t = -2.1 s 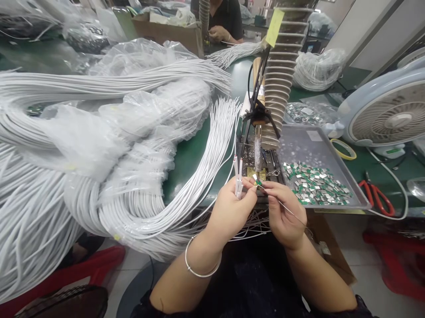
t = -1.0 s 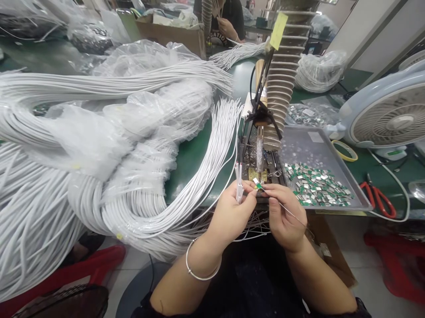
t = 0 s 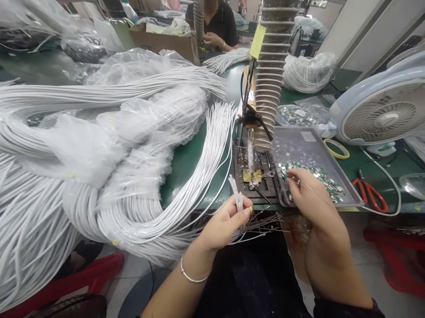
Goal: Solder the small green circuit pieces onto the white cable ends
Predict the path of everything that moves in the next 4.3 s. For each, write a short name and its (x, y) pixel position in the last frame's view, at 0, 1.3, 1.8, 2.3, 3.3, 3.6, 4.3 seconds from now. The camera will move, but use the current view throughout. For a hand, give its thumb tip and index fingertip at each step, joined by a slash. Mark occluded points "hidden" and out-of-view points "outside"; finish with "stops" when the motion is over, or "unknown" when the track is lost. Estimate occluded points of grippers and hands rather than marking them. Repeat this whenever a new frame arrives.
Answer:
thin solder wire: (308, 187) (292, 206) (283, 203) (280, 203) (277, 218) (281, 213) (280, 210)
small green circuit piece: hidden (268, 198) (257, 195) (255, 193) (253, 191) stops
left hand: (249, 210)/(249, 207) (252, 199)/(248, 199) (252, 196)/(253, 198) (252, 195)/(252, 195) (251, 192)/(249, 193) stops
right hand: (290, 178)/(284, 175) (273, 202)/(271, 198) (263, 197)/(261, 197) (261, 197)/(258, 196) (265, 210)/(257, 202) (267, 205)/(258, 198) (267, 202)/(259, 196)

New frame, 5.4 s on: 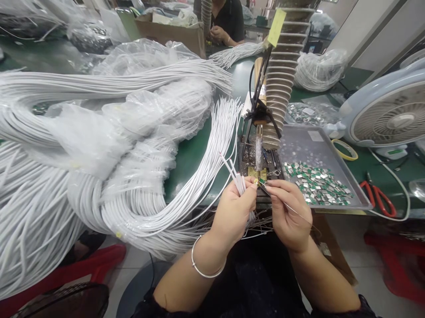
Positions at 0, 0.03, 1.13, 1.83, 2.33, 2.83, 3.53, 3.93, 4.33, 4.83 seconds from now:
bunch of white cable ends: (239, 182) (239, 182) (239, 193) (241, 189) (240, 183) (240, 180) (239, 179) (238, 185) (247, 203) (241, 198)
thin solder wire: (288, 205) (288, 205) (282, 207) (285, 204) (286, 204) (286, 201) (285, 199) (285, 205) (280, 213) (314, 185)
small green circuit piece: (262, 182) (262, 182) (259, 194) (257, 188) (258, 182) (257, 180) (257, 179) (256, 182) hidden hidden
left hand: (261, 184)/(255, 185) (261, 184)/(255, 185) (254, 195)/(252, 201) (256, 196)/(253, 201) (257, 190)/(254, 195) (256, 186)/(253, 191) (256, 184)/(253, 189) (254, 189)/(251, 194) (260, 205)/(262, 220) (252, 202)/(253, 203)
right hand: (274, 197)/(264, 189) (274, 197)/(264, 189) (266, 197)/(260, 197) (274, 199)/(274, 182) (271, 197)/(264, 192) (271, 194)/(263, 189) (270, 192)/(262, 187) (270, 197)/(261, 192) (267, 206)/(256, 201) (299, 178)/(290, 174)

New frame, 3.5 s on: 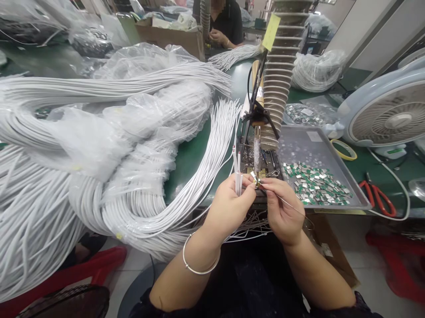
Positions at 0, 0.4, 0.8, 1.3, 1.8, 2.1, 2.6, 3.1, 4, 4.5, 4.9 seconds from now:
bunch of white cable ends: (238, 180) (237, 186) (247, 203) (240, 199) (241, 197) (239, 194) (235, 194) (236, 195) (236, 194) (236, 190) (238, 186)
thin solder wire: (284, 200) (283, 205) (279, 213) (313, 185) (310, 176) (315, 176) (298, 205) (284, 202) (285, 209) (286, 211) (284, 208)
small green circuit piece: hidden hidden hidden hidden hidden hidden (272, 194) (258, 192) (258, 191) (258, 188) (260, 184)
left hand: (255, 184)/(252, 190) (253, 189)/(250, 195) (259, 206)/(262, 220) (252, 203)/(253, 203) (253, 203)/(255, 205) (252, 200)/(253, 201) (253, 196)/(247, 197) (255, 194)/(252, 197) (256, 195)/(253, 203) (258, 193)/(250, 199) (259, 189)/(252, 195)
right hand: (269, 192)/(261, 188) (269, 198)/(260, 192) (266, 207)/(255, 202) (298, 178)/(288, 175) (290, 173)/(285, 171) (297, 174)/(290, 168) (279, 198)/(275, 199) (265, 195)/(261, 195) (271, 199)/(261, 191) (273, 204)/(266, 196) (270, 198)/(262, 192)

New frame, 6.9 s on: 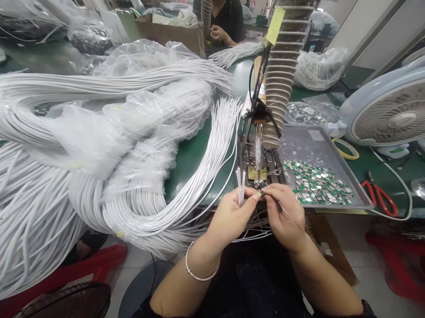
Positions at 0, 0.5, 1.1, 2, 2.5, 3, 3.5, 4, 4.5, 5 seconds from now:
bunch of white cable ends: (241, 191) (241, 188) (240, 182) (238, 179) (239, 184) (240, 196) (241, 200) (240, 200) (239, 204) (244, 194)
thin solder wire: (282, 208) (290, 203) (286, 202) (285, 199) (284, 202) (288, 211) (287, 218) (307, 216) (327, 175) (321, 174)
small green circuit piece: (261, 193) (259, 186) (258, 180) (256, 177) (257, 182) (257, 192) (258, 198) (254, 199) hidden hidden
left hand: (259, 195)/(261, 202) (260, 194)/(257, 200) (258, 187)/(255, 192) (256, 184)/(253, 191) (257, 189)/(253, 194) (258, 199)/(255, 203) (257, 201)/(256, 206) (252, 198)/(252, 212) (254, 204)/(251, 210) (253, 199)/(252, 201)
right hand: (269, 198)/(262, 193) (279, 198)/(272, 189) (272, 194)/(263, 191) (270, 192)/(263, 188) (270, 196)/(262, 192) (273, 205)/(264, 199) (272, 208)/(263, 201) (291, 206)/(283, 197) (303, 171)/(302, 169) (300, 170)/(297, 168)

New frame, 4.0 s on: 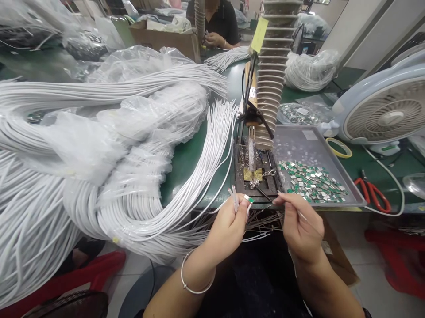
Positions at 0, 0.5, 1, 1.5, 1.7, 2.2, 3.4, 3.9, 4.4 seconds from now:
bunch of white cable ends: (236, 201) (235, 205) (239, 196) (238, 197) (237, 195) (237, 195) (237, 193) stops
thin solder wire: (301, 215) (321, 174) (315, 173) (310, 192) (302, 200) (290, 207) (279, 206) (282, 211) (282, 213)
small green circuit piece: hidden hidden hidden (285, 184) (276, 189) (261, 194) (256, 195) (256, 192) (256, 190)
left hand: (247, 199)/(248, 213) (250, 205)/(247, 211) (247, 200)/(248, 202) (251, 203)/(248, 201) (247, 200)/(248, 201) (249, 198)/(250, 198) stops
right hand: (286, 206)/(278, 197) (298, 170)/(297, 169) (295, 170)/(292, 168) (290, 184)/(286, 186) (283, 192)/(279, 194) (269, 202)/(265, 197) (264, 203)/(259, 196) (271, 207)/(264, 199) (268, 205)/(260, 200)

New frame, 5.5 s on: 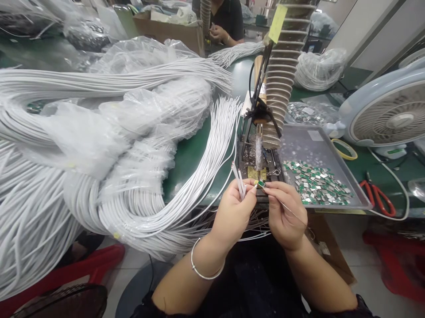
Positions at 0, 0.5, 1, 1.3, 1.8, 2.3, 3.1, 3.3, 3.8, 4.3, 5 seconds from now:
bunch of white cable ends: (240, 185) (240, 182) (240, 182) (241, 185) (240, 182) (240, 182) (241, 193) (243, 194) (243, 188) (243, 181) (242, 179)
small green circuit piece: (261, 184) (262, 182) (262, 182) (261, 184) (261, 181) (261, 181) (261, 195) (261, 195) (260, 187) (257, 179) (257, 178)
left hand: (259, 188)/(255, 189) (258, 185)/(255, 187) (257, 185)/(255, 185) (257, 187)/(255, 187) (256, 185)/(255, 184) (256, 185)/(255, 185) (254, 195)/(255, 198) (256, 197)/(256, 200) (257, 194)/(256, 197) (254, 187)/(253, 188) (254, 186)/(253, 187)

